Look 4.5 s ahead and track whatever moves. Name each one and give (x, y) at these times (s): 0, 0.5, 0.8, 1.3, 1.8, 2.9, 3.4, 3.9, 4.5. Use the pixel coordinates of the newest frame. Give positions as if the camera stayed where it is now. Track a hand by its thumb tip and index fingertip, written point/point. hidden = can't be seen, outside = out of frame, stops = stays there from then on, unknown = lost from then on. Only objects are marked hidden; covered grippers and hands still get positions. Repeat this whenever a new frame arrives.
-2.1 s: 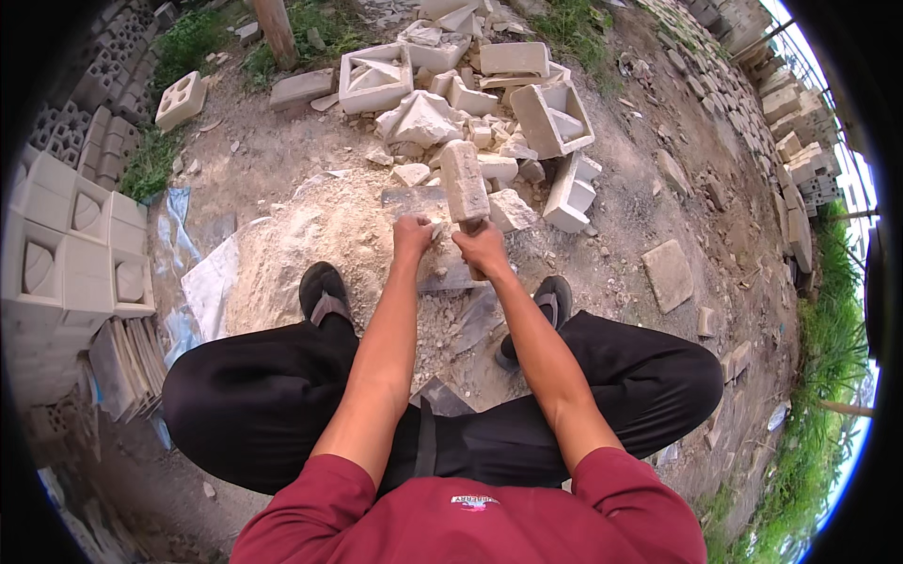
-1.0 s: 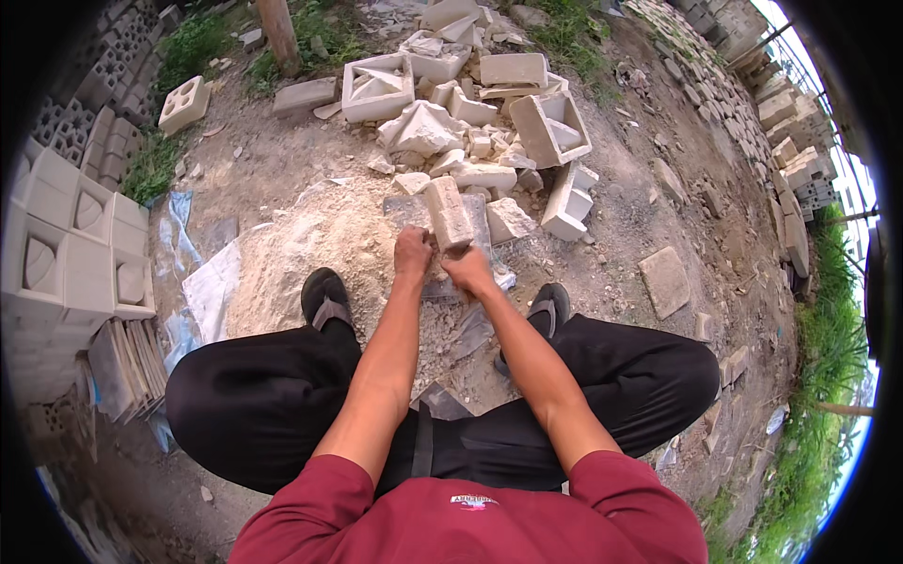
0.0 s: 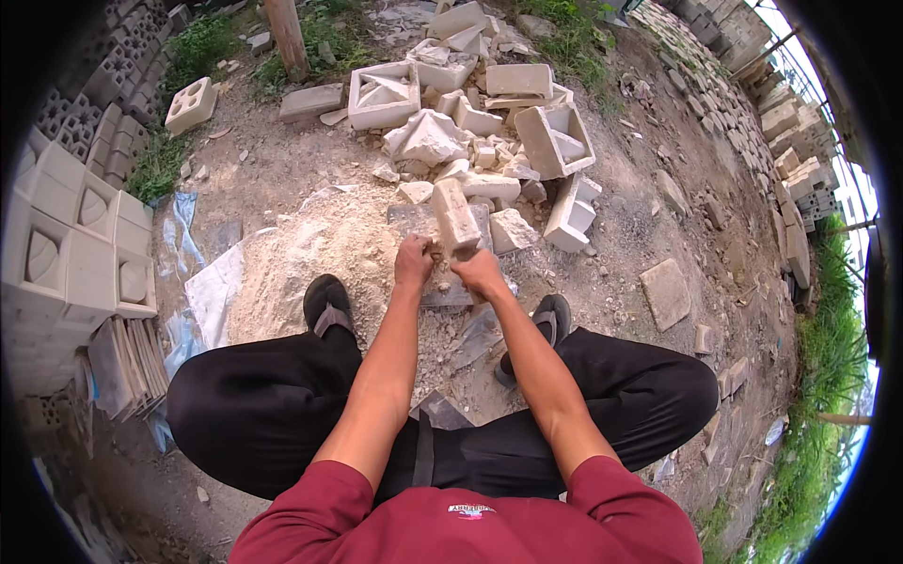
dusty wooden mallet: (456, 219) (466, 203) (461, 230) (452, 225) (458, 211) (452, 216) (458, 228) (454, 227) (463, 211)

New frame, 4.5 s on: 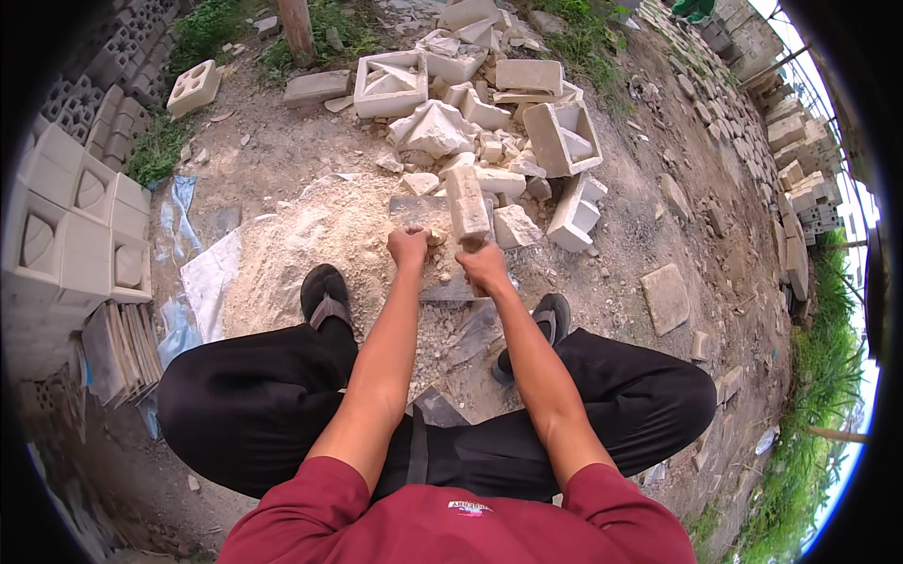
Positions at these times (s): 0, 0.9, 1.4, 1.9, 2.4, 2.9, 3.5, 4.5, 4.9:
dusty wooden mallet: (467, 206) (456, 212) (461, 208) (462, 194) (472, 195) (441, 211) (461, 219) (425, 227) (409, 223)
small pale concrete fragment: (430, 240) (424, 230) (424, 238) (425, 233) (413, 236) (392, 221) (416, 216) (367, 221) (360, 221)
left hand: (433, 230)/(426, 233) (429, 223)/(424, 229) (430, 232)/(425, 233) (435, 232)/(427, 226) (424, 233)/(415, 229) (390, 213)/(388, 212) (399, 216)/(394, 215) (364, 209)/(361, 208) (355, 212)/(352, 212)
right hand: (462, 254)/(471, 257) (451, 259)/(462, 260) (451, 258)/(461, 256) (452, 246)/(462, 253) (457, 246)/(466, 249) (441, 260)/(453, 257) (450, 266)/(462, 268) (418, 278)/(434, 270) (409, 281)/(421, 274)

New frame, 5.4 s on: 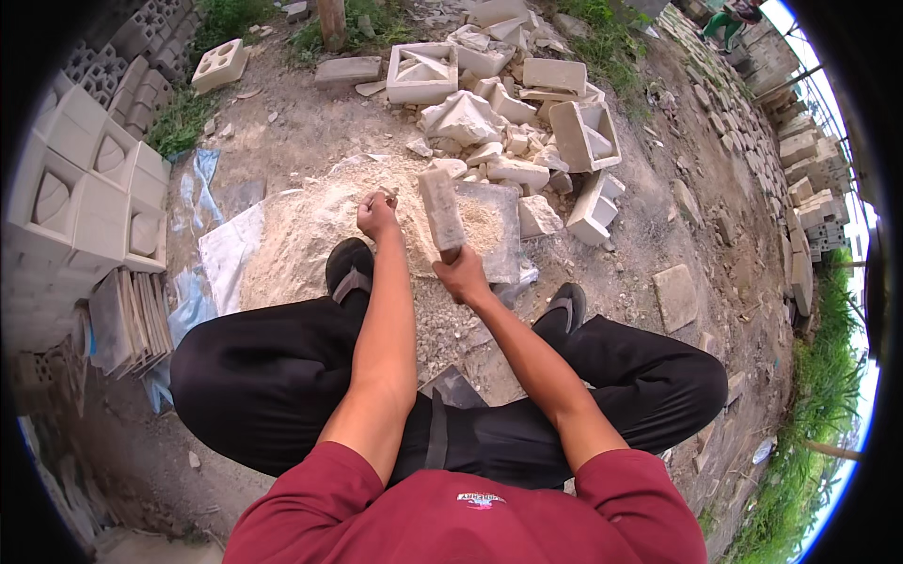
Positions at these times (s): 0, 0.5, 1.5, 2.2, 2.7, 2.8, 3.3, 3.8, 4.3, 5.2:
dusty wooden mallet: (442, 213) (448, 227) (441, 196) (487, 180) (512, 192) (506, 203) (475, 204) (460, 189) (447, 177) (435, 188)
small pale concrete fragment: (385, 199) (404, 196) (389, 199) (408, 197) (421, 195) (425, 191) (421, 195) (408, 202) (405, 202) (395, 201)
left hand: (381, 189)/(377, 190) (393, 188)/(389, 188) (381, 194)/(377, 194) (404, 193)/(398, 191) (414, 191)/(407, 188) (404, 194)/(397, 192) (419, 192)/(411, 189) (409, 197)/(402, 193) (406, 198)/(399, 194) (393, 196)/(387, 192)
right hand: (440, 265)/(452, 256) (448, 266)/(459, 264) (444, 243)/(455, 243) (470, 233)/(479, 235) (490, 235)/(500, 240) (479, 247)/(489, 255) (471, 245)/(482, 253) (452, 234)/(463, 243) (445, 226)/(456, 231) (437, 233)/(446, 241)

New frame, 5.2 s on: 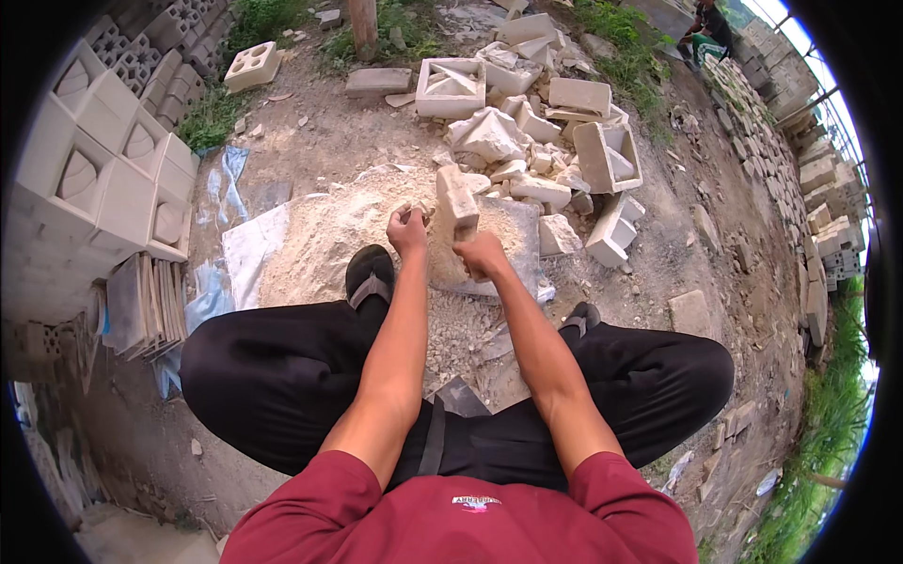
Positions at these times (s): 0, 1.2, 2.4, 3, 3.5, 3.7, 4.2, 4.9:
dusty wooden mallet: (457, 200) (511, 207) (515, 232) (517, 232) (519, 217) (511, 230) (528, 220) (528, 240)
small pale concrete fragment: (416, 211) (410, 206) (478, 236) (488, 236) (479, 246) (478, 246) (488, 248) (497, 252)
left hand: (415, 206)/(409, 202) (408, 199)/(401, 197) (478, 235)/(476, 232) (494, 245)/(485, 230) (485, 250)/(487, 241) (486, 248)/(487, 240) (485, 249)/(488, 242) (493, 250)/(496, 246)
right hand: (456, 245)/(465, 254) (499, 256)/(511, 261) (501, 271)/(511, 280) (505, 270)/(515, 274) (504, 256)/(511, 258) (505, 266)/(512, 275) (511, 260)/(515, 268) (513, 271)/(520, 273)

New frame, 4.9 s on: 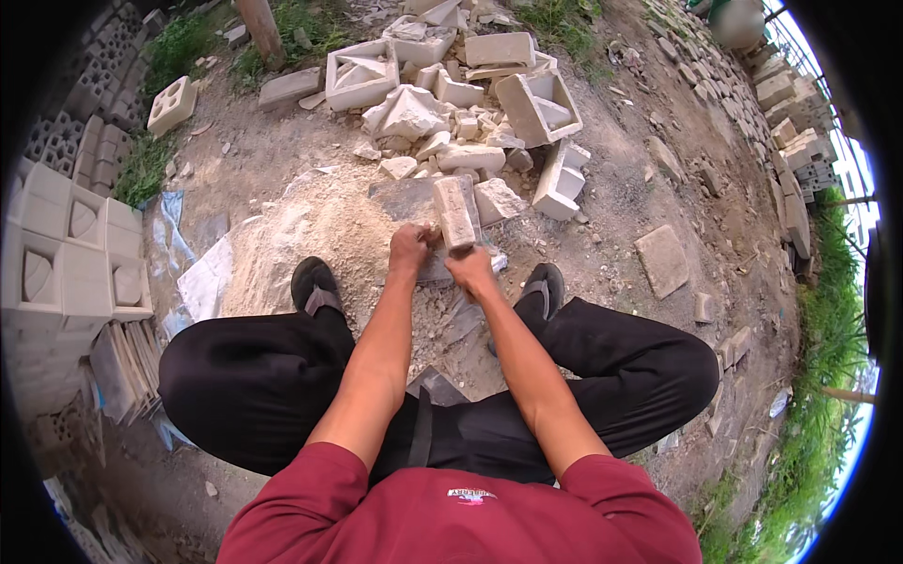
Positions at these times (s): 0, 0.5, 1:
dusty wooden mallet: (456, 216) (464, 212) (435, 211)

